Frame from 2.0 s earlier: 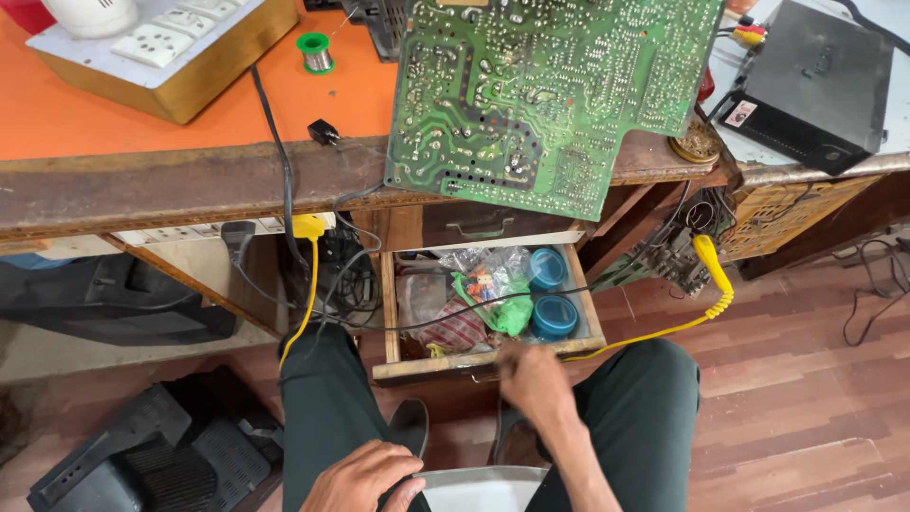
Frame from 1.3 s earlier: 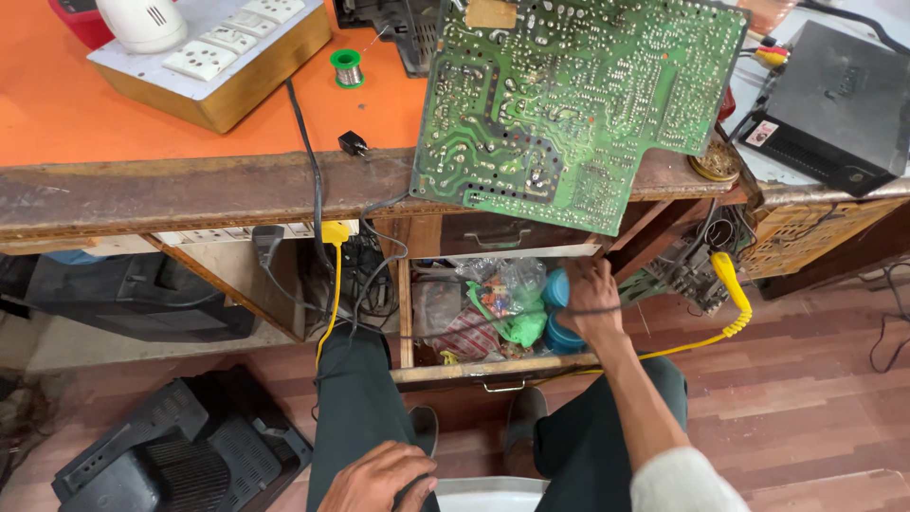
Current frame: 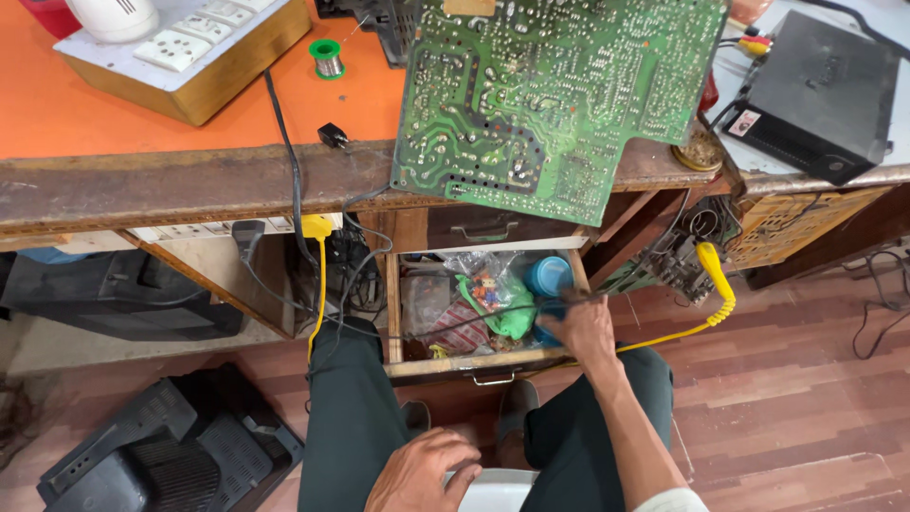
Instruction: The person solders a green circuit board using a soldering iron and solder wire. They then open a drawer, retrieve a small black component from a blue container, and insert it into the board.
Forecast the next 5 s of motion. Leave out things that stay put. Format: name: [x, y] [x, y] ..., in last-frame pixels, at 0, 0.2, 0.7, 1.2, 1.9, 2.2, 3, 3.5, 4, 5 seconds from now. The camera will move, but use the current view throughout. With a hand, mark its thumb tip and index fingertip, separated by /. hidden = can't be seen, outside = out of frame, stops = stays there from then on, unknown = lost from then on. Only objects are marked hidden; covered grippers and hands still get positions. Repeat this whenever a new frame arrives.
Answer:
blue plastic jar: [547, 329] [547, 321] [539, 348] [496, 389] [466, 455] [462, 461] [467, 438] [472, 424] [473, 428] [479, 438]
blue jar lid: [550, 323] [551, 317] [557, 345] [521, 387] [466, 460] [457, 462] [464, 381] [453, 377] [451, 382] [477, 389]
left hand: [477, 472]/[474, 461] [479, 470]/[477, 460] [486, 449]/[484, 422] [468, 386]/[470, 350] [450, 394]/[476, 410] [448, 398]/[473, 423] [443, 378]/[481, 413] [447, 372]/[485, 395] [451, 377]/[474, 403] [458, 378]/[502, 416]
right hand: [534, 314]/[559, 274] [543, 333]/[558, 306] [538, 366]/[553, 311] [505, 439]/[517, 342] [443, 485]/[454, 412] outside/[434, 439] [503, 384]/[486, 355] [477, 442]/[470, 420] [479, 452]/[468, 432] [528, 366]/[495, 389]

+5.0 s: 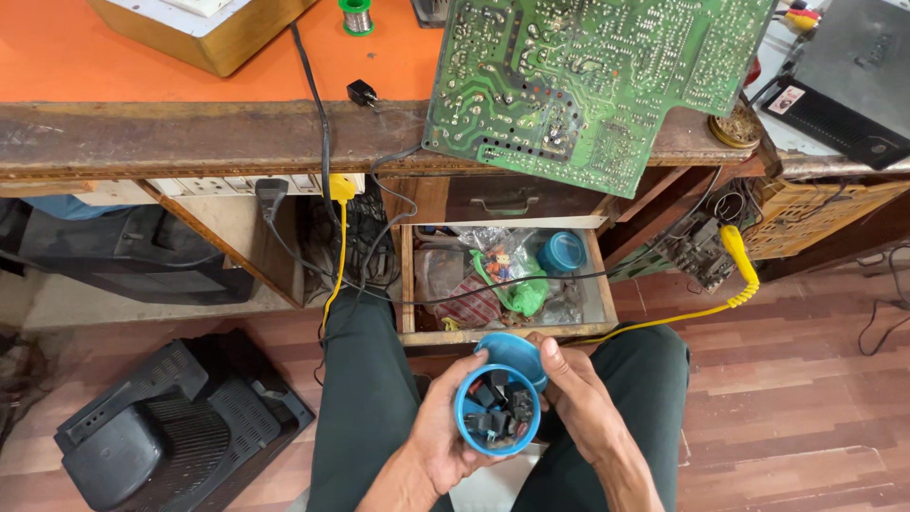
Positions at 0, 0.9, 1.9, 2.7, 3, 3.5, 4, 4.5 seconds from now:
blue plastic jar: [496, 410] [499, 407] [533, 365] [564, 239] stops
blue jar lid: [512, 356] [519, 403] [568, 355] [624, 220] stops
wooden drawer: [503, 287] [503, 287] [503, 287] [506, 282] [499, 244] [509, 250] stops
left hand: [478, 351]/[520, 390] [473, 353]/[502, 374] [525, 346]/[519, 309] [483, 317]/[475, 305] [476, 262]/[483, 246] [523, 334]/[525, 297] [567, 337]/[555, 295] [553, 322]/[548, 296]
right hand: [549, 341]/[513, 363] [484, 454]/[514, 357] [529, 343]/[557, 341] [512, 331]/[521, 303] [515, 279]/[524, 255] [575, 339]/[603, 279] [583, 330]/[667, 263] [557, 332]/[579, 298]

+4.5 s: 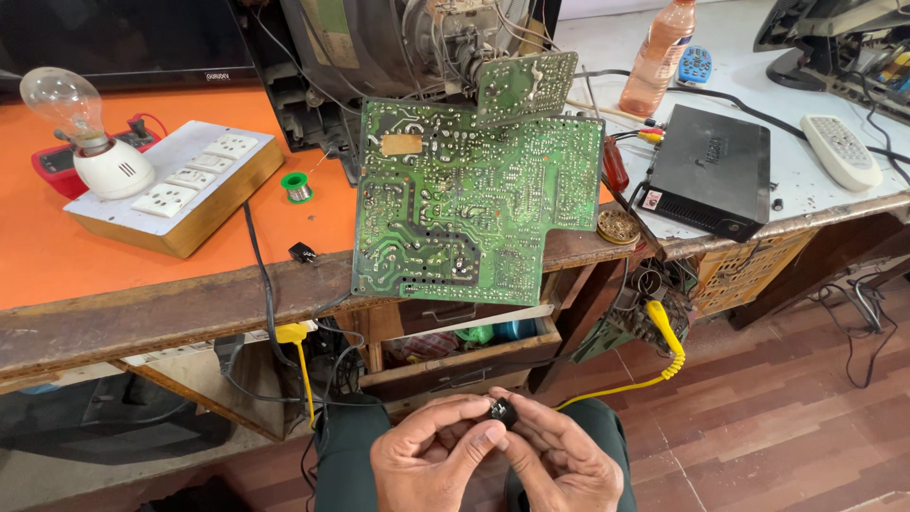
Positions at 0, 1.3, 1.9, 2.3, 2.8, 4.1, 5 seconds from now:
small black component: [502, 412] [503, 407] [499, 409] [635, 228] [614, 220] hidden [463, 347]
left hand: [491, 427]/[483, 401] [488, 407]/[485, 386] [485, 408]/[481, 393] [467, 412]/[459, 378] [434, 418]/[433, 402] [424, 407]/[423, 386] [459, 361]/[445, 328]
right hand: [501, 434]/[516, 396] [520, 418]/[514, 391] [518, 418]/[515, 386] [640, 235]/[642, 210] [620, 214]/[619, 202] [638, 203]/[640, 185] [493, 351]/[472, 339]

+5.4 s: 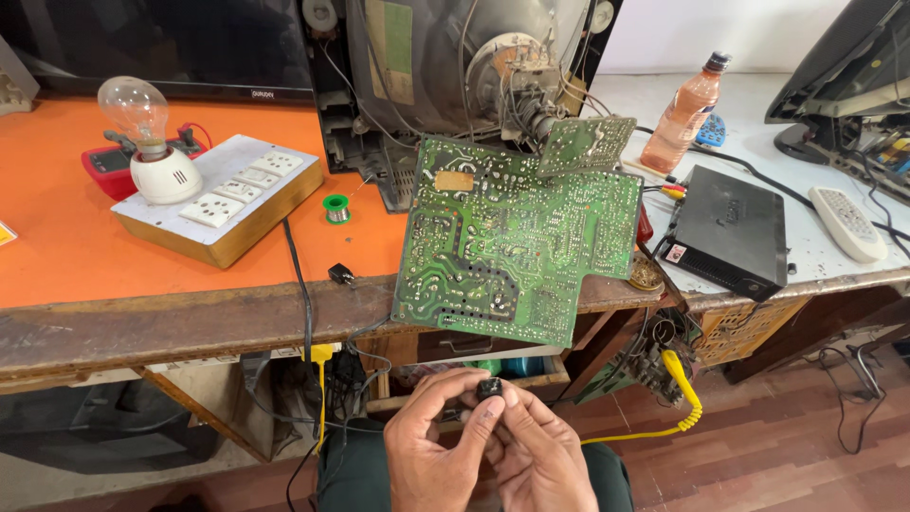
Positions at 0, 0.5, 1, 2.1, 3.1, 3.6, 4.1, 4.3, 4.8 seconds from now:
small black component: [489, 388] [475, 392] [469, 384] [447, 390] [503, 305] [549, 238] [559, 221] [559, 218] [556, 214]
large green circuit board: [512, 242] [512, 242] [512, 242] [508, 268] [544, 224] [564, 188] stops
left hand: [493, 402]/[481, 377] [482, 402]/[466, 388] [475, 401]/[460, 378] [456, 399]/[446, 376] [508, 325]/[498, 290] [560, 256]/[543, 227] [566, 235]/[551, 209] stops
right hand: [515, 397]/[493, 384] [556, 379]/[559, 361] [576, 351]/[558, 347] [563, 389]/[583, 367] [659, 298]/[667, 299] [694, 270]/[699, 262] [695, 267]/[702, 264] [692, 269]/[699, 265] [688, 272]/[696, 269]

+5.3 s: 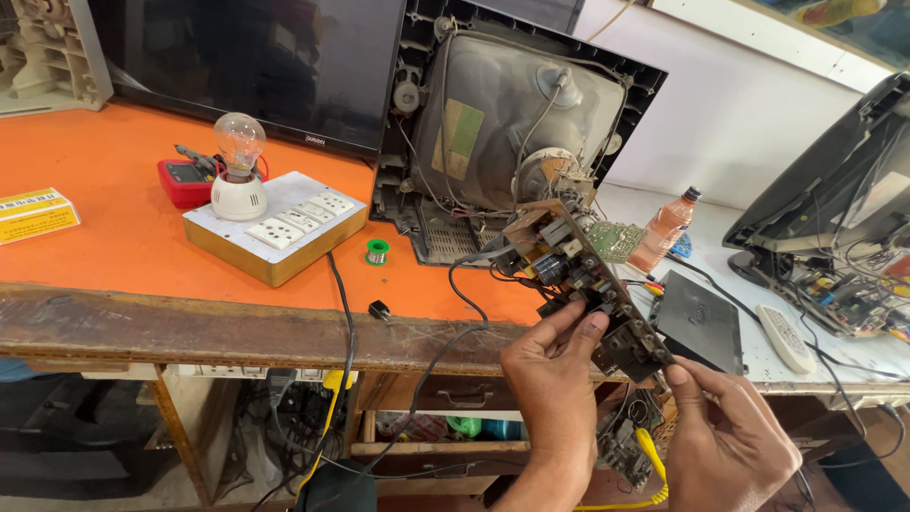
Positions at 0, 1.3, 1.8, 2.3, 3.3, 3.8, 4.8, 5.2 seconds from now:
small black component: [593, 303] [457, 456] [458, 454] [466, 460] [504, 464] [498, 461] [485, 452] [468, 461]
large green circuit board: [586, 287] [527, 324] [542, 307] stops
left hand: [602, 317]/[588, 298] [455, 469]/[449, 441] [455, 466]/[450, 441] [463, 471]/[456, 446] [493, 483]/[490, 452] [492, 480]/[487, 456] [479, 472]/[474, 447] [462, 472]/[456, 439]
right hand: [676, 366]/[683, 362] [533, 440]/[530, 421] [570, 411]/[563, 392] [567, 423]/[572, 408] [514, 479]/[515, 462] [510, 474]/[509, 463] [499, 464]/[496, 450] [544, 478]/[535, 468]

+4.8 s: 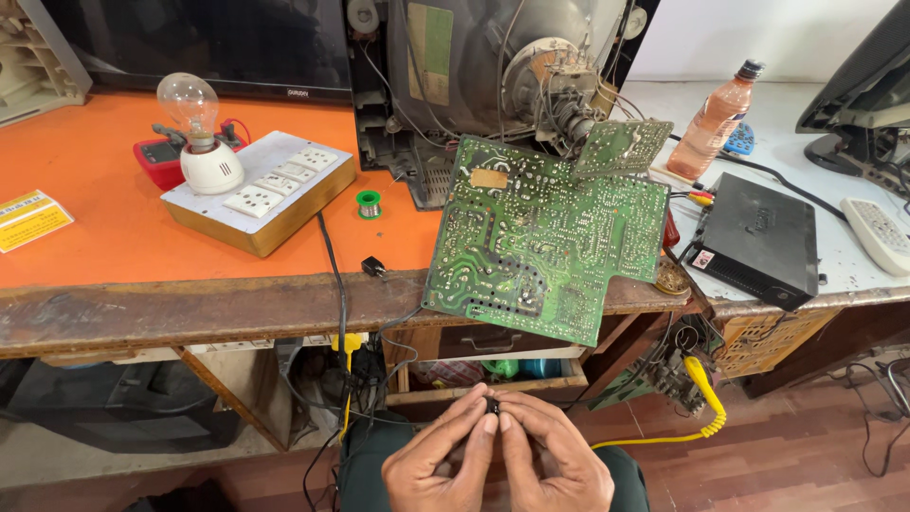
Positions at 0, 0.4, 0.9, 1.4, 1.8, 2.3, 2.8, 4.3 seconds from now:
small black component: [492, 405] [479, 414] [268, 288] [270, 290] [272, 291] [274, 289] stops
yellow soldering iron: [695, 370] [695, 370] [718, 379] [868, 441] [801, 295] [773, 286] [826, 325] [635, 352]
left hand: [488, 426]/[481, 401] [473, 426]/[465, 393] [286, 301]/[261, 291] [286, 308]/[259, 296] [288, 304]/[257, 294] [290, 302]/[258, 291] [292, 299]/[261, 286] [289, 297]/[260, 281]
right hand: [507, 418]/[502, 403] [566, 425]/[557, 414] [727, 383]/[724, 383] outside/[868, 446] [845, 296]/[828, 299] [807, 285]/[797, 291] [894, 349]/[878, 344] [673, 372]/[690, 374]

